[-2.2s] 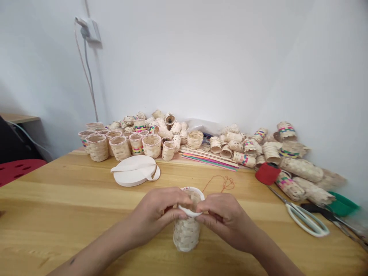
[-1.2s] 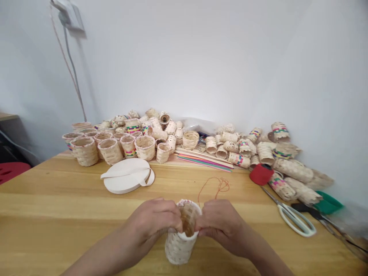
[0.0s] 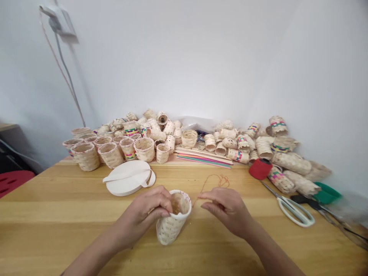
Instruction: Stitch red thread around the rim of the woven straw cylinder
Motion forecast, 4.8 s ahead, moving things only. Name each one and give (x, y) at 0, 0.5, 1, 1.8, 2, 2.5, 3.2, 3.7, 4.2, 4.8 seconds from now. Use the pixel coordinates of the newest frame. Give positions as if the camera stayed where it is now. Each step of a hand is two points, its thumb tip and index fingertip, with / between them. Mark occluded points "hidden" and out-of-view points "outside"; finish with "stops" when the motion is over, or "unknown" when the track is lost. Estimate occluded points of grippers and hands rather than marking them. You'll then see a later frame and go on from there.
woven straw cylinder with white rim: (174, 218) (184, 216) (184, 214) (184, 213) (183, 214) (178, 217) (180, 208) (182, 209) (182, 210) (179, 227)
red thread: (214, 181) (217, 182) (217, 182) (217, 182) (217, 182) (198, 197) (212, 182) (214, 181) (215, 182) (190, 229)
left hand: (173, 211)/(172, 219) (175, 216)/(181, 222) (183, 218)/(183, 226) (179, 215)/(187, 216) (183, 217)/(185, 223) (173, 200)/(173, 209) (178, 222)/(181, 231) (178, 222)/(182, 232) (180, 223)/(184, 232) (177, 229)/(181, 235)
right hand: (204, 204)/(199, 198) (198, 217)/(194, 223) (200, 215)/(192, 211) (195, 215)/(191, 217) (193, 216)/(190, 215) (205, 191)/(202, 192) (201, 209)/(193, 219) (201, 208)/(193, 218) (198, 211)/(193, 223) (182, 215)/(184, 227)

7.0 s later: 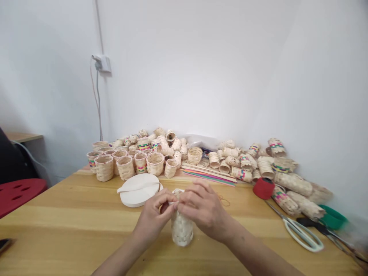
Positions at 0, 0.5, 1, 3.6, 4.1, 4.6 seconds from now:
woven straw cylinder with white rim: (182, 220) (156, 184) (168, 184) (148, 177) (189, 221) (188, 223)
red thread: (224, 202) hidden hidden hidden (254, 217) (236, 201)
left hand: (177, 200)/(177, 206) (158, 185)/(160, 188) (165, 197)/(170, 197) (147, 177)/(148, 181) (189, 218)/(189, 222) (190, 219)/(195, 225)

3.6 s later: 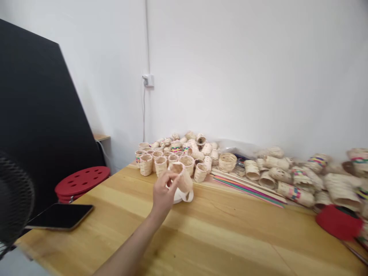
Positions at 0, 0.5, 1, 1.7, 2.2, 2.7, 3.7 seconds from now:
woven straw cylinder with white rim: (181, 178) (221, 232) (221, 234) (221, 224) (223, 225) (226, 232) (220, 244)
red thread: hidden (320, 257) (287, 226) (280, 218) (279, 217) (281, 219) (232, 241)
left hand: (180, 178)/(181, 182) (222, 230)/(222, 233) (223, 230)/(228, 239) (222, 239)/(225, 245) (224, 240)/(226, 247) (225, 247)/(230, 253) (222, 234)/(224, 241)

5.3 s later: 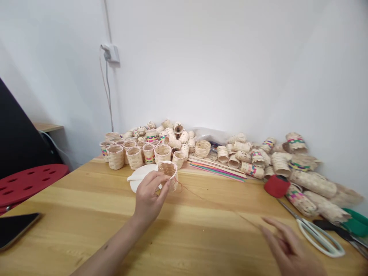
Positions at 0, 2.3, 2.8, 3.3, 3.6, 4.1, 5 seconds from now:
woven straw cylinder with white rim: (168, 176) (172, 178) (169, 176) (188, 209) (194, 215) stops
red thread: hidden hidden hidden (276, 226) (260, 211) (248, 203) (251, 201)
left hand: (168, 181)/(171, 182) (168, 180)/(173, 178) (166, 179)/(171, 177) (189, 202)/(190, 203) (196, 213)/(198, 209) (193, 208)/(195, 215) (193, 211)/(196, 216)

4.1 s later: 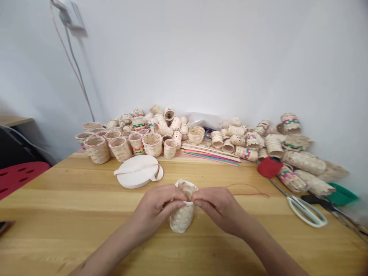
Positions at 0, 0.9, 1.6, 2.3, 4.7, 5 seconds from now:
woven straw cylinder with white rim: (183, 208) (185, 207) (190, 200) (194, 212) (157, 167) (158, 167)
red thread: (244, 190) (248, 189) (243, 183) (243, 185) (208, 197) (230, 191)
left hand: (185, 201)/(188, 208) (186, 204)/(188, 210) (186, 217)/(192, 222) (189, 227)/(197, 234) (159, 176)/(161, 177) (160, 180)/(164, 180)
right hand: (195, 201)/(192, 207) (210, 195)/(204, 198) (211, 203)/(201, 215) (206, 208)/(198, 226) (251, 215)/(246, 206) (178, 188)/(176, 179)

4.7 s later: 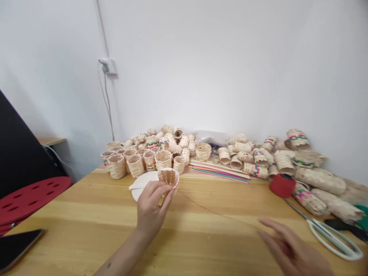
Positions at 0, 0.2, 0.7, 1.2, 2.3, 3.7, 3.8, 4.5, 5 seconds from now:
woven straw cylinder with white rim: (169, 182) (170, 182) (166, 180) (173, 186) (191, 209) (192, 206) (188, 196) (182, 192) (185, 194)
red thread: (217, 214) (237, 207) (205, 205) hidden (198, 205) (200, 207) (201, 203) (204, 215) (205, 220)
left hand: (171, 189)/(173, 191) (171, 193)/(176, 193) (169, 189)/(172, 191) (175, 193)/(177, 196) (188, 206)/(192, 207) (189, 209)/(194, 210) (187, 208)/(192, 209) (183, 208)/(187, 211) (186, 211)/(191, 214)
right hand: (261, 233)/(255, 225) (187, 202)/(186, 193) (195, 241)/(197, 250) unknown

